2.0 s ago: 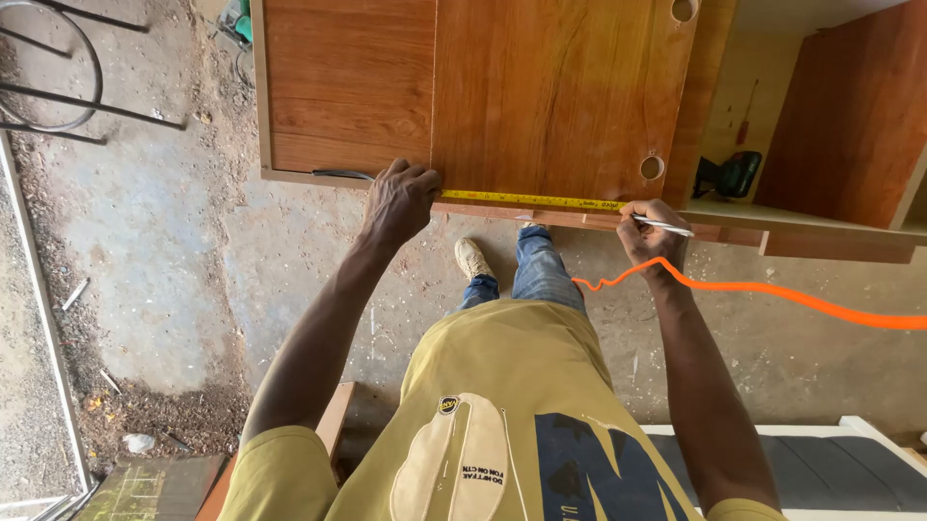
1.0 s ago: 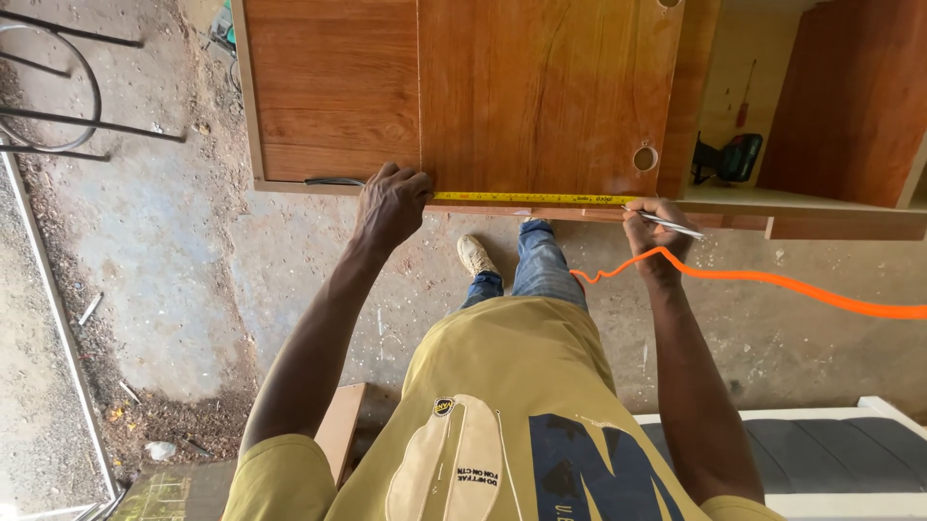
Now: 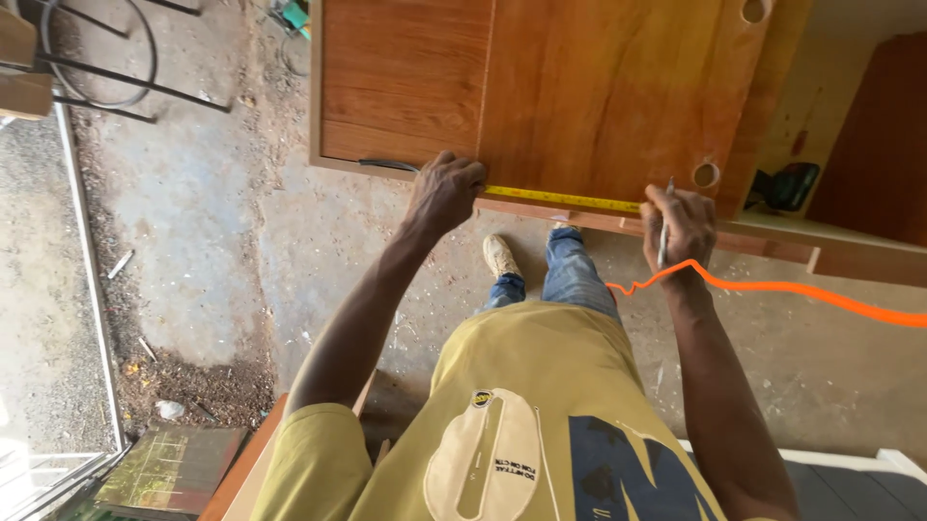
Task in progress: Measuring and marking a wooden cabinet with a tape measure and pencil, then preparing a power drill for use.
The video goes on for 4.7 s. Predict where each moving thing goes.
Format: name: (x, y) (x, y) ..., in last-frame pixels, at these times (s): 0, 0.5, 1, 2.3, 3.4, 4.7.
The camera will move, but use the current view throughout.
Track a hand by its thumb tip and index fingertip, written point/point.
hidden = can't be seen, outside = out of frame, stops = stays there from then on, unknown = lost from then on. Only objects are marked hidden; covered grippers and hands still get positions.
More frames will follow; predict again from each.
yellow and black tape measure: (490, 190) (475, 188) (475, 189) (510, 272) (571, 248) (604, 223)
silver pen: (665, 232) (653, 227) (651, 222) (533, 258) (577, 223) (596, 193)
left hand: (481, 186)/(478, 184) (470, 178)/(464, 183) (472, 179)/(473, 186) (499, 226)/(507, 234) (451, 189)/(451, 187) (537, 189)/(540, 209)
right hand: (646, 200)/(649, 187) (626, 205)/(633, 202) (622, 207)/(630, 202) (498, 240)/(499, 228) (564, 213)/(575, 221) (573, 196)/(574, 190)

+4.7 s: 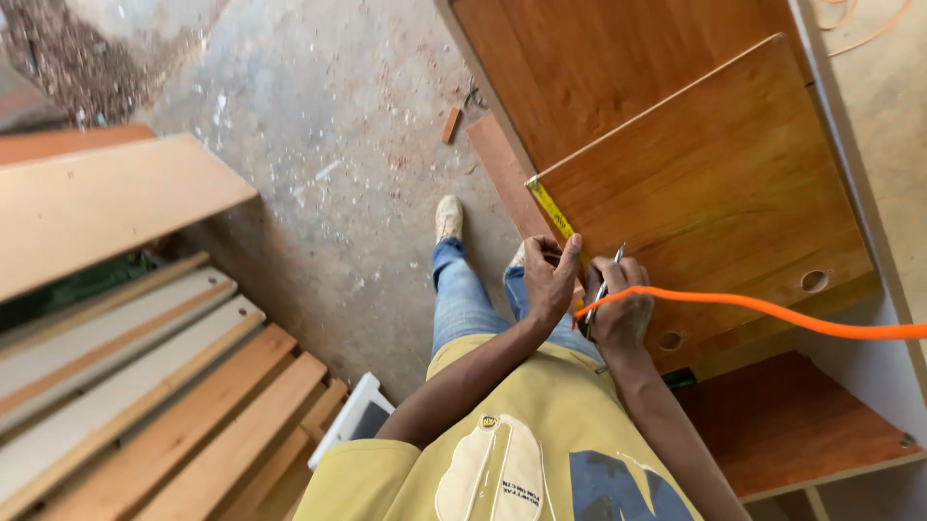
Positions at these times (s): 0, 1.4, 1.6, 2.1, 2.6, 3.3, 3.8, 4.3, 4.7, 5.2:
yellow and black tape measure: (587, 307) (591, 337) (581, 332) stops
silver pen: (605, 284) (604, 292) (601, 289) (603, 288) (605, 233) (585, 243) stops
left hand: (573, 235)/(553, 246) (575, 267)/(574, 277) (572, 266)/(569, 269) stops
right hand: (590, 268)/(593, 264) (583, 271)/(580, 269) (577, 268)/(576, 264) (578, 264)/(577, 258) (570, 206)/(573, 192) (558, 223)/(562, 222) stops

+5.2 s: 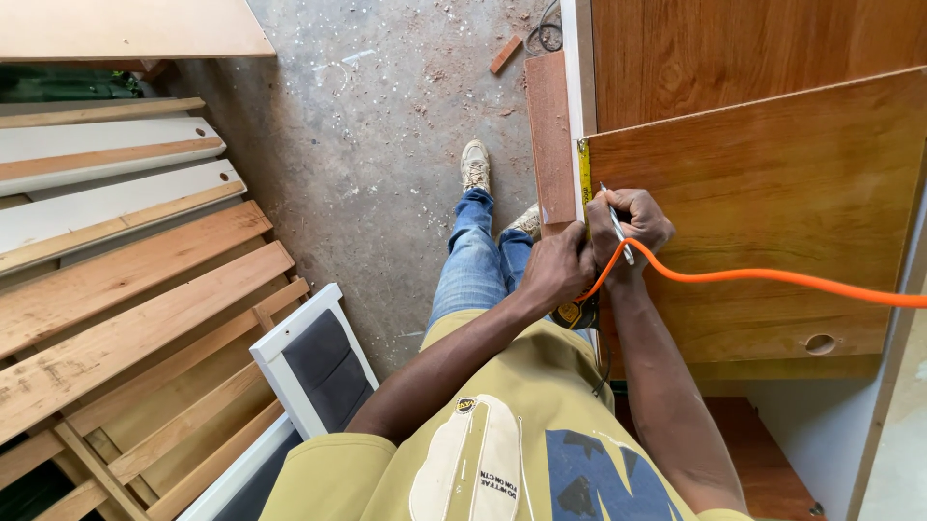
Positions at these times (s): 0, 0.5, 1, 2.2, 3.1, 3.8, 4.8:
yellow and black tape measure: (575, 313) (574, 312) (551, 244) (584, 245) (598, 223) (588, 228) (574, 228)
silver pen: (617, 226) (628, 235) (606, 366) (592, 404) (590, 392) (589, 395) (606, 381)
left hand: (591, 246)/(584, 247) (590, 242)/(581, 253) (573, 193)/(574, 211) (590, 288)/(600, 302) (598, 278)/(591, 274) (595, 275)/(587, 275) (592, 280)/(585, 284)
right hand: (597, 195)/(602, 195) (610, 201)/(614, 203) (594, 330)/(587, 286) (615, 377)/(623, 384) (614, 373)/(626, 380) (614, 373)/(626, 382) (602, 352)/(610, 349)

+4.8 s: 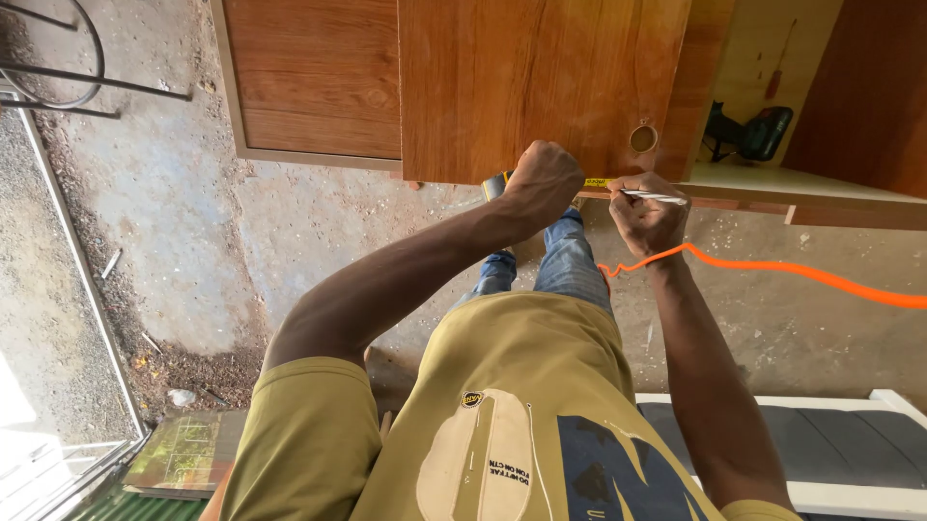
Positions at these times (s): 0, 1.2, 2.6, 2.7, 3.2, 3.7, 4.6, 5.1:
yellow and black tape measure: (498, 185) (496, 181) (812, 77) (796, 64) (778, 85) (778, 85) (778, 85) hidden
silver pen: (652, 197) (648, 198) (885, 86) hidden hidden hidden (582, 145) (567, 164)
small metal cabinet hinge: hidden hidden hidden hidden hidden hidden (496, 191) (481, 211)
left hand: (546, 182)/(548, 190) (548, 179)/(550, 189) (709, 141)/(692, 131) (679, 134)/(664, 128) (579, 181)/(571, 187) (572, 228)/(568, 229) (496, 203)/(495, 181) (478, 217)/(485, 217)
right hand: (617, 193)/(614, 185) (617, 195)/(609, 189) (845, 64)/(852, 57) (817, 55)/(822, 56) (684, 87)/(674, 74) (739, 22)/(675, 56) (521, 161)/(536, 149) (519, 185)/(526, 177)

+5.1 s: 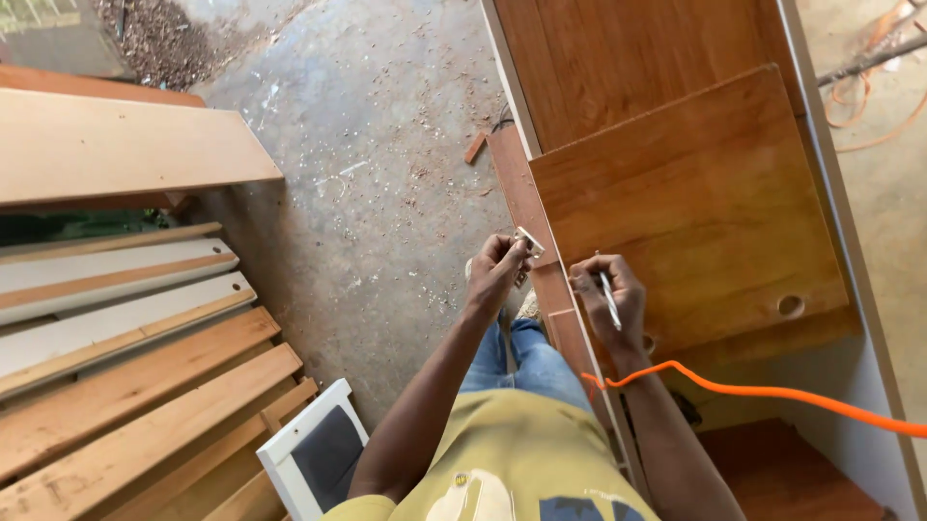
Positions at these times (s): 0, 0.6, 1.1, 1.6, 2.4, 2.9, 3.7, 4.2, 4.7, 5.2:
silver pen: (608, 298) (601, 230) (586, 223) (592, 211) (580, 200) (578, 200) (581, 207) (579, 208) stops
small metal cabinet hinge: (529, 243) (549, 212) stops
left hand: (524, 243)/(523, 248) (549, 214)/(542, 214) (542, 208)/(539, 210) (540, 207)/(541, 203) stops
right hand: (573, 267)/(581, 270) (575, 206)/(576, 198) (558, 200)/(563, 192) (568, 197)/(566, 193) (559, 191)/(559, 191) (557, 190)/(558, 191) (556, 194)/(556, 195) stops

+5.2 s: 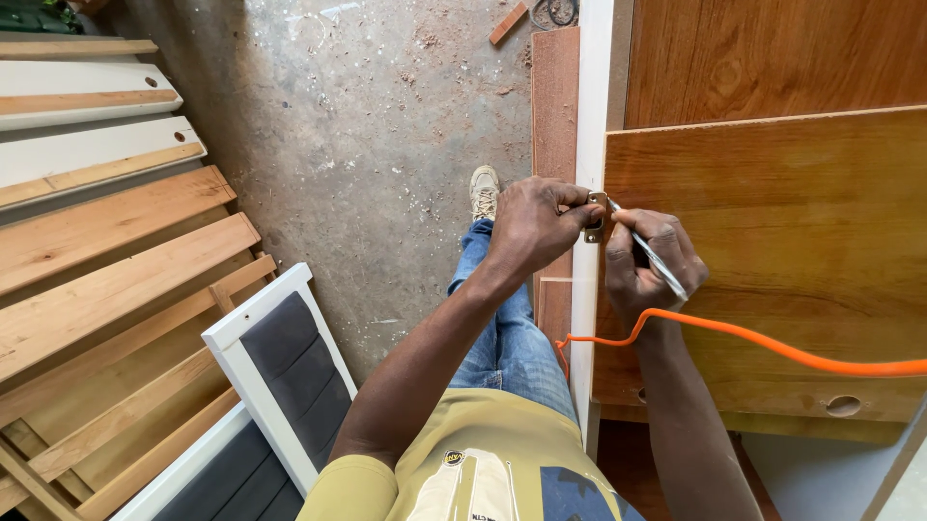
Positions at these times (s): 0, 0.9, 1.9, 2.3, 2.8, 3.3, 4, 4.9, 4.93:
silver pen: (650, 253) (565, 443) (670, 408) (661, 399) (653, 406) (654, 409) (650, 409) (624, 507) (628, 504)
small metal cabinet hinge: (595, 217) (544, 319) (590, 353) (591, 352) (592, 352) (592, 356) (590, 355) (610, 466) (616, 471)
left hand: (595, 209)/(599, 201) (545, 325)/(542, 318) (595, 349)/(593, 342) (597, 348)/(595, 338) (594, 347)/(596, 338) (596, 351)/(596, 341) (594, 350)/(594, 340) (603, 464)/(606, 456) (607, 473)/(615, 461)
right hand: (625, 220)/(620, 221) (526, 446)/(521, 435) (632, 388)/(630, 387) (626, 382)/(620, 380) (618, 380)/(613, 376) (617, 382)/(609, 383) (619, 384)/(610, 383) (617, 483)/(614, 456) (614, 479)/(613, 455)

